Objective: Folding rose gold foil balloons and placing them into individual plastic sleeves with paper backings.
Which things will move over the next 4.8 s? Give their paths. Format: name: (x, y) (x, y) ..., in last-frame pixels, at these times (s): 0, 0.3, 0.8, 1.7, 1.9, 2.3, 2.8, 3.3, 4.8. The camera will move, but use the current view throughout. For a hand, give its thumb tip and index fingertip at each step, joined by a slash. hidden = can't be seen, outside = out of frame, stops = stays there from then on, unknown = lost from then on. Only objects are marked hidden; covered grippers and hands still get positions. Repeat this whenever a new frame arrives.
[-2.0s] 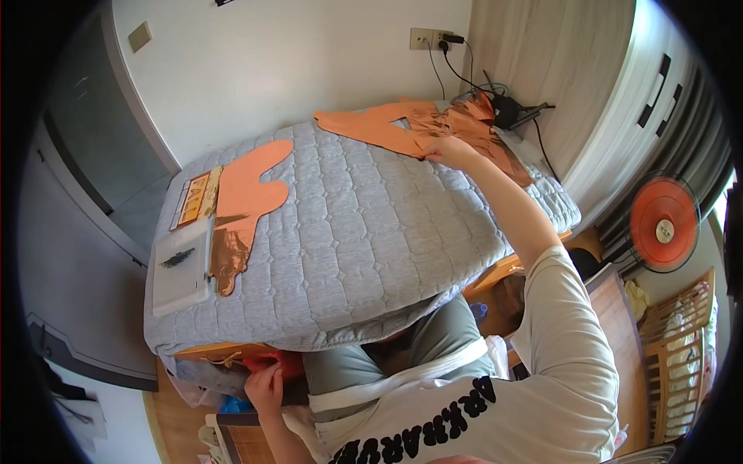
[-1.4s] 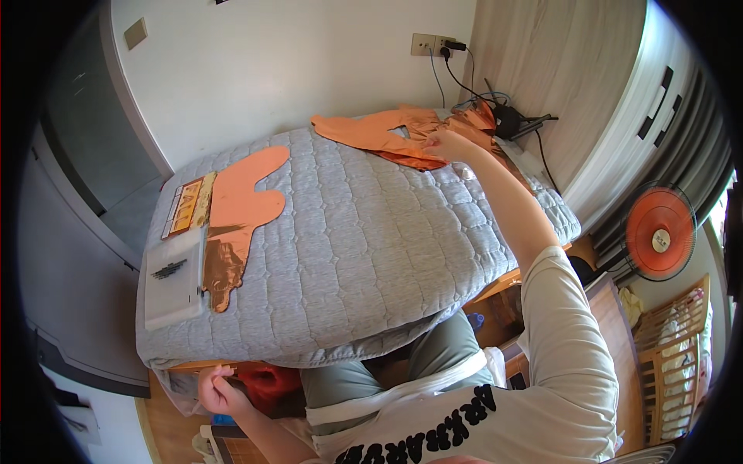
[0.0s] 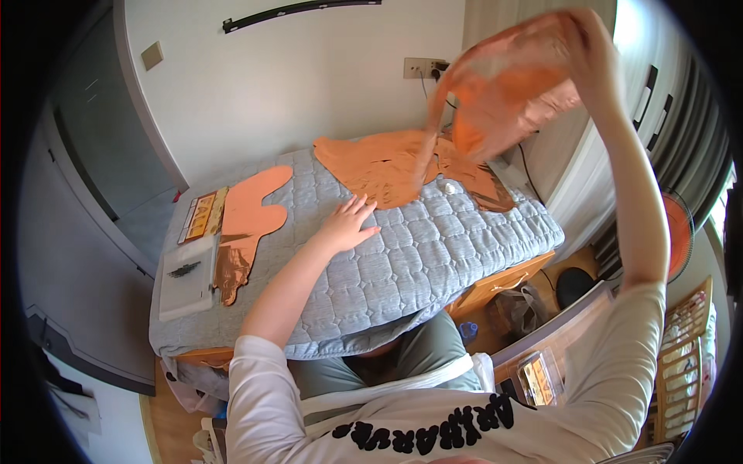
rose gold foil letter A balloon: (511, 87) (601, 255) (542, 319) (370, 316) (364, 300) (351, 289) (336, 279) (338, 276) (352, 239)
left hand: (376, 230)/(372, 203) (392, 202)/(384, 184) (423, 198)/(414, 174) (356, 315)/(357, 299) (358, 314)/(363, 301) (328, 295)/(327, 281) (319, 268)/(312, 247) (318, 274)/(300, 249) unknown
right hand: (565, 22)/(565, 17) (648, 307)/(660, 306) (609, 347)/(619, 341) (386, 351)/(387, 318) (399, 323)/(402, 319) (409, 279)/(406, 281) (391, 292)/(390, 284) (386, 300)/(384, 297) (401, 256)/(397, 234)

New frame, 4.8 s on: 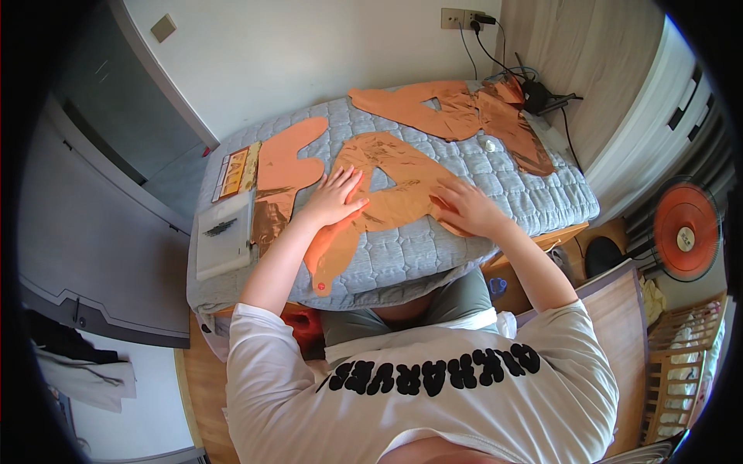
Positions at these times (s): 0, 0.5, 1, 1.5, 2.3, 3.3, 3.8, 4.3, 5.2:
rose gold foil letter A balloon: (392, 195) (340, 205) stops
rose gold foil letter F balloon: (282, 175) (282, 175) (281, 184) (279, 183) (281, 181) (393, 89) (398, 195) (398, 207) (388, 187)
right hand: (440, 213)/(436, 189) (424, 213)/(417, 186) (275, 255)/(274, 250) (275, 253)/(280, 250) (270, 235)/(278, 230) (442, 86)/(433, 84) (417, 269)/(412, 262) (431, 190)/(427, 174) (415, 146)/(402, 143)

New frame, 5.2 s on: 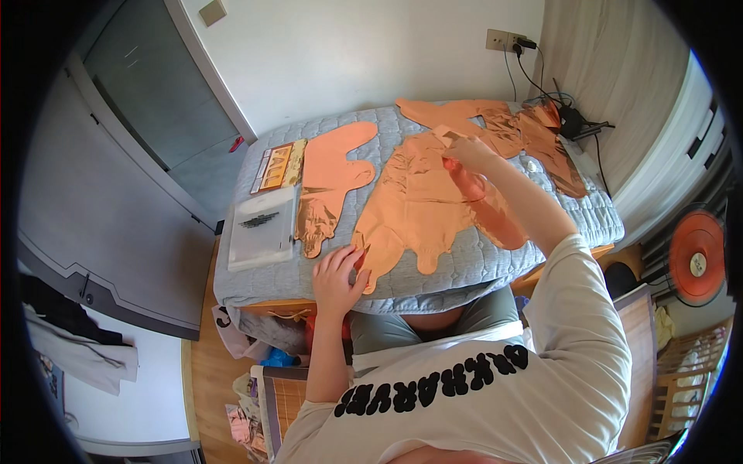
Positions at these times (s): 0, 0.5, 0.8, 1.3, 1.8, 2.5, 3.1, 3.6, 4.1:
left hand: (367, 270)/(360, 251) (367, 270)/(361, 251) (363, 268)/(359, 249) (352, 268)/(353, 248) (442, 234)/(453, 210) (558, 184)/(553, 179) (557, 184)/(556, 178) stops
right hand: (463, 159)/(450, 155) (435, 213)/(428, 195) (437, 233)/(429, 201) (450, 219)/(444, 189) (565, 197)/(565, 190) (562, 186)/(564, 184) stops

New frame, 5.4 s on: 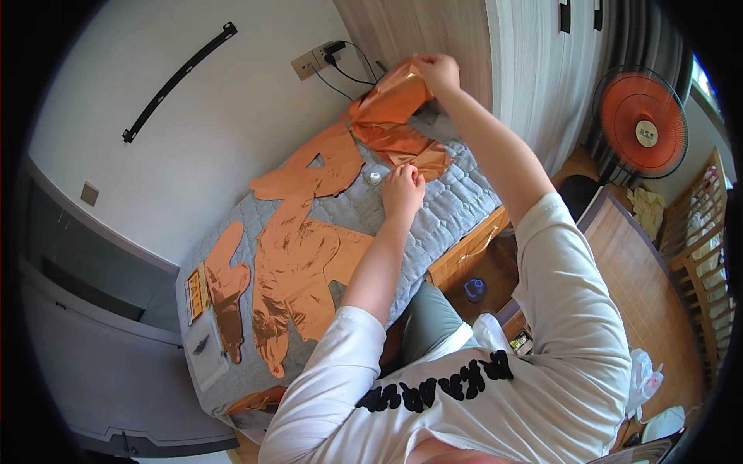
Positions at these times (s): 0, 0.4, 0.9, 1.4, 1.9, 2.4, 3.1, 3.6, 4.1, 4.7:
rose gold foil letter L balloon: (392, 99) (407, 45) (445, 72) (421, 111) (378, 126) (365, 126) (279, 83) (299, 243) (307, 255) (306, 257)
left hand: (419, 175)/(413, 174) (417, 175)/(412, 174) (415, 140)/(406, 136) (389, 166)/(389, 154) (348, 190)/(350, 192) (329, 192)/(328, 192) (252, 137)/(251, 139) (252, 225)/(254, 224) (261, 233)/(262, 229) (260, 251)/(259, 242)
right hand: (404, 62)/(414, 65) outside outside outside outside outside outside (336, 299)/(319, 298) (337, 329)/(324, 326) (328, 331)/(322, 325)

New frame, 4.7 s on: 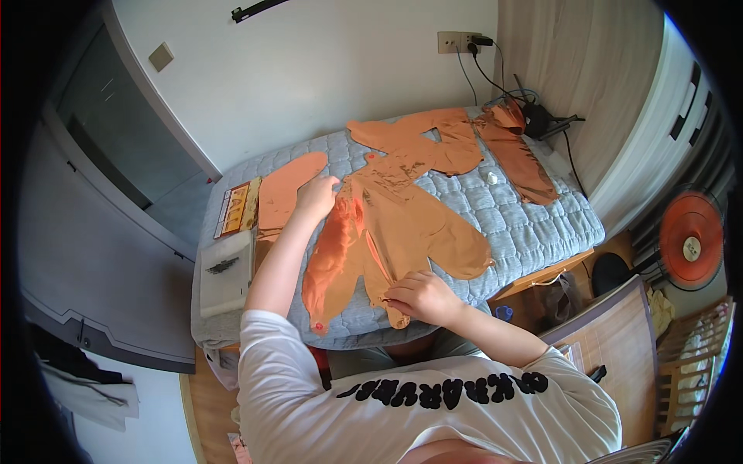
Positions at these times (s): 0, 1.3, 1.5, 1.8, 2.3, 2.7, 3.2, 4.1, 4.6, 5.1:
rose gold foil letter L balloon: (395, 220) (392, 234) stops
left hand: (334, 194)/(336, 183) (355, 227)/(349, 209) (352, 222)/(347, 208) (353, 220)/(346, 206) (351, 216)/(344, 202) (351, 217)/(343, 204) (349, 220)/(344, 205) (372, 250)/(364, 207) unknown
right hand: (394, 304)/(392, 296) (430, 228)/(418, 204) (430, 225)/(418, 204) (430, 225)/(418, 205) (425, 222)/(424, 219) (421, 227)/(426, 231) (428, 224)/(422, 217) (428, 230)/(419, 219) (428, 232)/(420, 220) (424, 221)/(416, 215)

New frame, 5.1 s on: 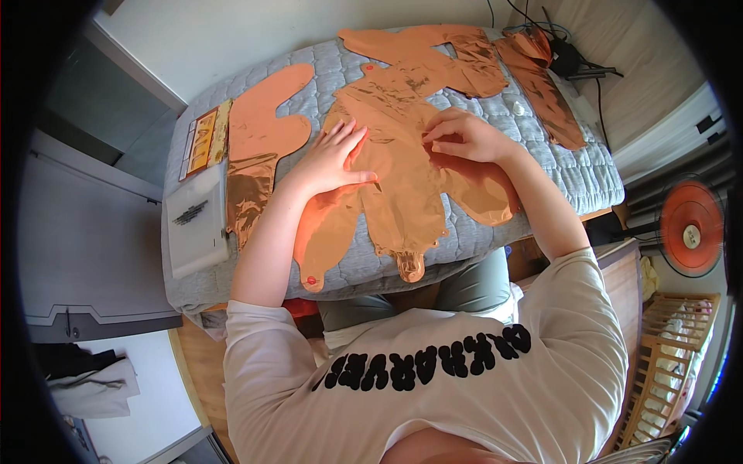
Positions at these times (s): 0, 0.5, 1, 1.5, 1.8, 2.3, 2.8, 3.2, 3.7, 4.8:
rose gold foil letter A balloon: (331, 223) (331, 223) (331, 223) (331, 223) (331, 223) (331, 223) (442, 156) (452, 161) (376, 172) (369, 180)
rose gold foil letter L balloon: (398, 167) (400, 167) (402, 158) (403, 155) (414, 150) (404, 165) stops
right hand: (439, 149)/(429, 141) (426, 177)/(413, 167) (430, 99)/(430, 82) (405, 71)/(422, 59) (416, 62)/(440, 39) (361, 88)/(385, 50) (472, 149)/(487, 142) (465, 134)/(456, 135) (406, 163)/(399, 157) (380, 166)/(383, 118)

